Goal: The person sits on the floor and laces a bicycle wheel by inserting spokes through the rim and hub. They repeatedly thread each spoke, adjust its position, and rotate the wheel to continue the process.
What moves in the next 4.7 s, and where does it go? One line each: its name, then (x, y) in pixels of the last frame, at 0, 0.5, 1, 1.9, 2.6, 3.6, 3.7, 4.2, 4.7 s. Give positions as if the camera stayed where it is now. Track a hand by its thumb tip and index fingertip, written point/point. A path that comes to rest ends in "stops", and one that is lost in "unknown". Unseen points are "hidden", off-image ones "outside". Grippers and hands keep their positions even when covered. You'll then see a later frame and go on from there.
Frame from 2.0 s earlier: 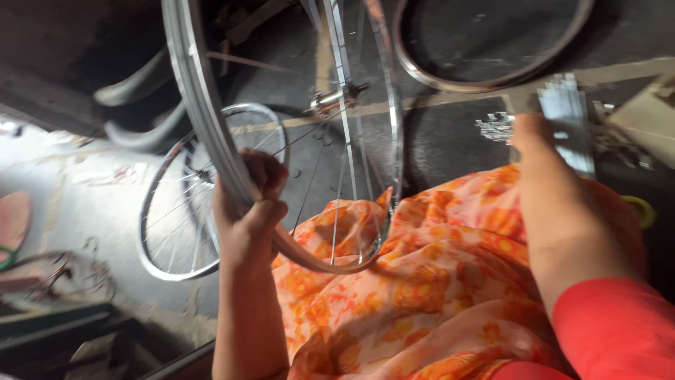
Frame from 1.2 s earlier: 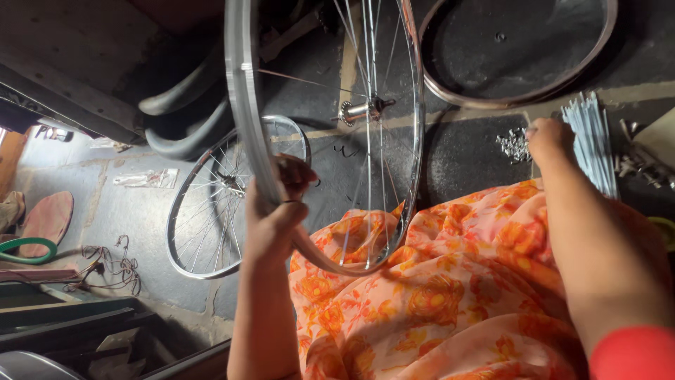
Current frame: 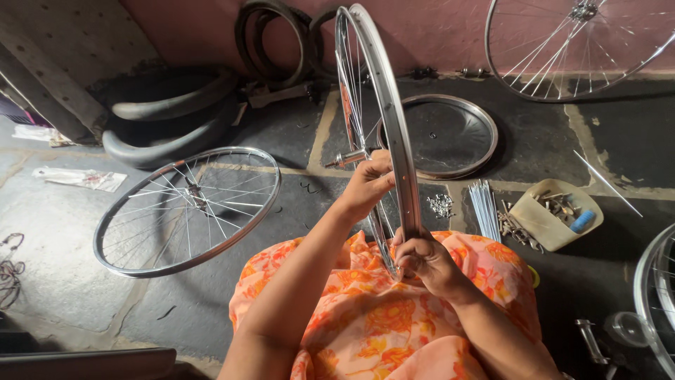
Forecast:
small metal spoke nipple: hidden hidden (433, 177) (419, 168) (415, 175) hidden hidden hidden hidden
left hand: (402, 175)/(409, 176) (400, 173)/(408, 175) (408, 172)/(415, 171) (409, 169)/(418, 167) (411, 179)/(417, 171) (405, 190)/(417, 194) (401, 192)/(414, 193) (387, 209)/(396, 207) (394, 195)/(405, 202)
right hand: (401, 263)/(400, 263) (449, 241)/(443, 245) (438, 180)/(437, 174) (420, 171)/(421, 166) (425, 187)/(417, 179) (426, 215)/(443, 183) (423, 213)/(440, 181) (391, 254)/(449, 211) (393, 248)/(454, 219)

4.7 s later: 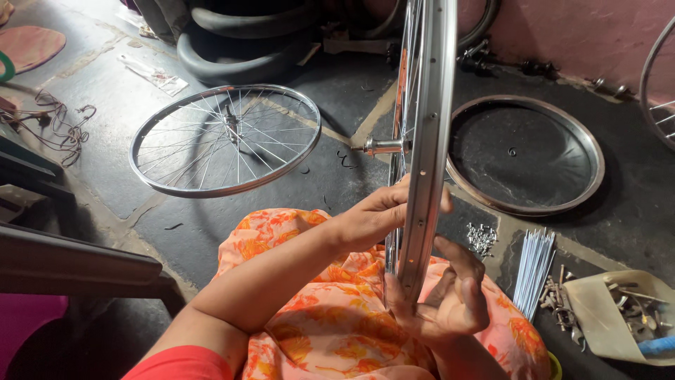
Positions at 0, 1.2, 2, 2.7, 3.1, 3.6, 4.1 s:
partly laced silver bicycle wheel: (420, 146) (413, 146) (423, 140) (418, 142) (398, 145) (375, 109) (411, 112)
left hand: (416, 215)/(428, 227) (412, 215)/(425, 221) (426, 206)/(429, 203) (418, 194)/(428, 186) (387, 176)/(409, 164) (301, 169)/(314, 101) (294, 151)/(325, 94)
right hand: (391, 270)/(470, 283) (421, 256)/(424, 229) (407, 239)/(437, 205) (397, 245)/(423, 210) (355, 260)/(393, 259) (358, 234)/(361, 217) (438, 130)/(450, 114)

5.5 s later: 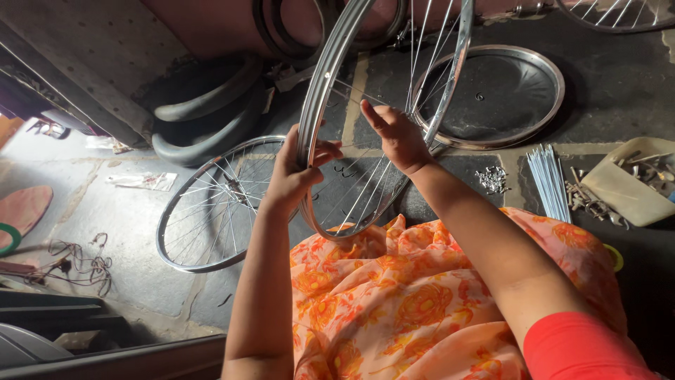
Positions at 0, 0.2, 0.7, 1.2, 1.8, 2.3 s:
thin steel spoke: (359, 102) (357, 109) (357, 109) (367, 96) (358, 107) (377, 120)
left hand: (317, 180)/(322, 121) (319, 178)/(317, 121) (316, 172)/(312, 119) (320, 172)/(315, 121) (323, 168)/(315, 119) (330, 187)/(325, 137)
right hand: (386, 124)/(366, 107) (388, 131)/(362, 112) (388, 130)/(360, 115) (395, 124)/(373, 103) (392, 130)/(360, 111) (386, 113)/(391, 111)

